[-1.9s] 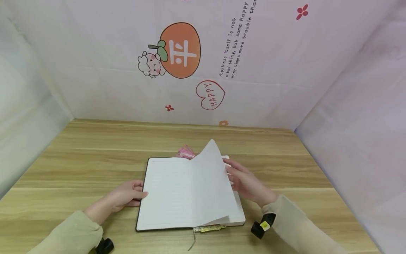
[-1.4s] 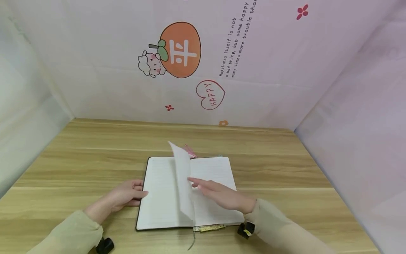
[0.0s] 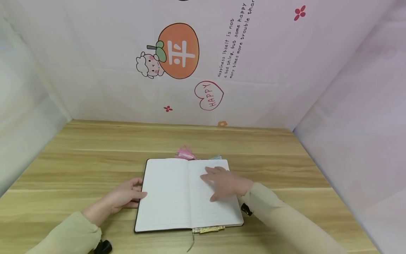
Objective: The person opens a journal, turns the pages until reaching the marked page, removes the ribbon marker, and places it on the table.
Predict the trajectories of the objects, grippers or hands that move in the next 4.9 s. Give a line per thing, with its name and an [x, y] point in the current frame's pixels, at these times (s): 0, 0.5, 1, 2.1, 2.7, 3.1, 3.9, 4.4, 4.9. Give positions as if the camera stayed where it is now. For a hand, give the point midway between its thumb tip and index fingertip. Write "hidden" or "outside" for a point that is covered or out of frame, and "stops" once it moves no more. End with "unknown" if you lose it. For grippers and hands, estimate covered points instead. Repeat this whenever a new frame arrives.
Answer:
right hand: [209, 189] [218, 170] [220, 168] [219, 172] [225, 178] [230, 177] [226, 167] [215, 161] [189, 187]

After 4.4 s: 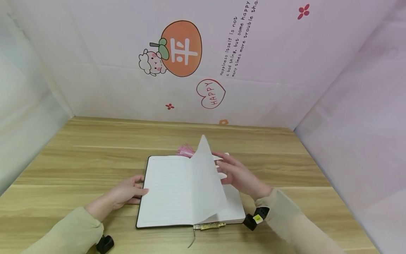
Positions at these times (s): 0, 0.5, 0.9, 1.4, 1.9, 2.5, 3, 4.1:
right hand: [217, 159] [191, 184] [183, 199] [182, 210] [194, 201] [215, 175] [218, 171] [217, 170]

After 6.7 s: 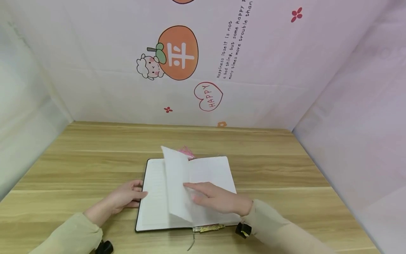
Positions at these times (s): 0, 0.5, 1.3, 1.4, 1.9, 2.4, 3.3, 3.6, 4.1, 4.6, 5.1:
right hand: [192, 190] [183, 207] [190, 206] [194, 201] [214, 176] [217, 170] [223, 171] [219, 163] [188, 196] [181, 211] [206, 170]

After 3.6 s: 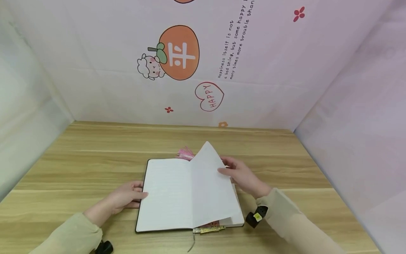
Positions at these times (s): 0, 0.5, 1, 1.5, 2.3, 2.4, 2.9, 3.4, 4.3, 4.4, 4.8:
red and gold bookmark with pink tassel: [208, 224] [208, 224] [208, 224] [208, 224] [201, 190] [201, 190] [218, 169] [247, 171] [241, 174] stops
right hand: [220, 164] [188, 197] [181, 212] [206, 170] [212, 174] [211, 173] [229, 155] [255, 159] [251, 158] [243, 160] [219, 171]

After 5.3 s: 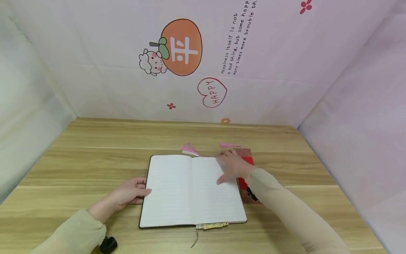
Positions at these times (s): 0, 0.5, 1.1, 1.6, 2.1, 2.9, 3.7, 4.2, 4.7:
right hand: [219, 169] [225, 170] [205, 175] [189, 205] [213, 176] [222, 168] [231, 168] [216, 172] [192, 209]

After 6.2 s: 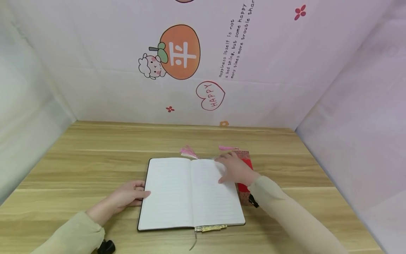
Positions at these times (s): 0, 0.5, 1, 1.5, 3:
right hand: [220, 171] [229, 171] [212, 173] [189, 206] [217, 171]

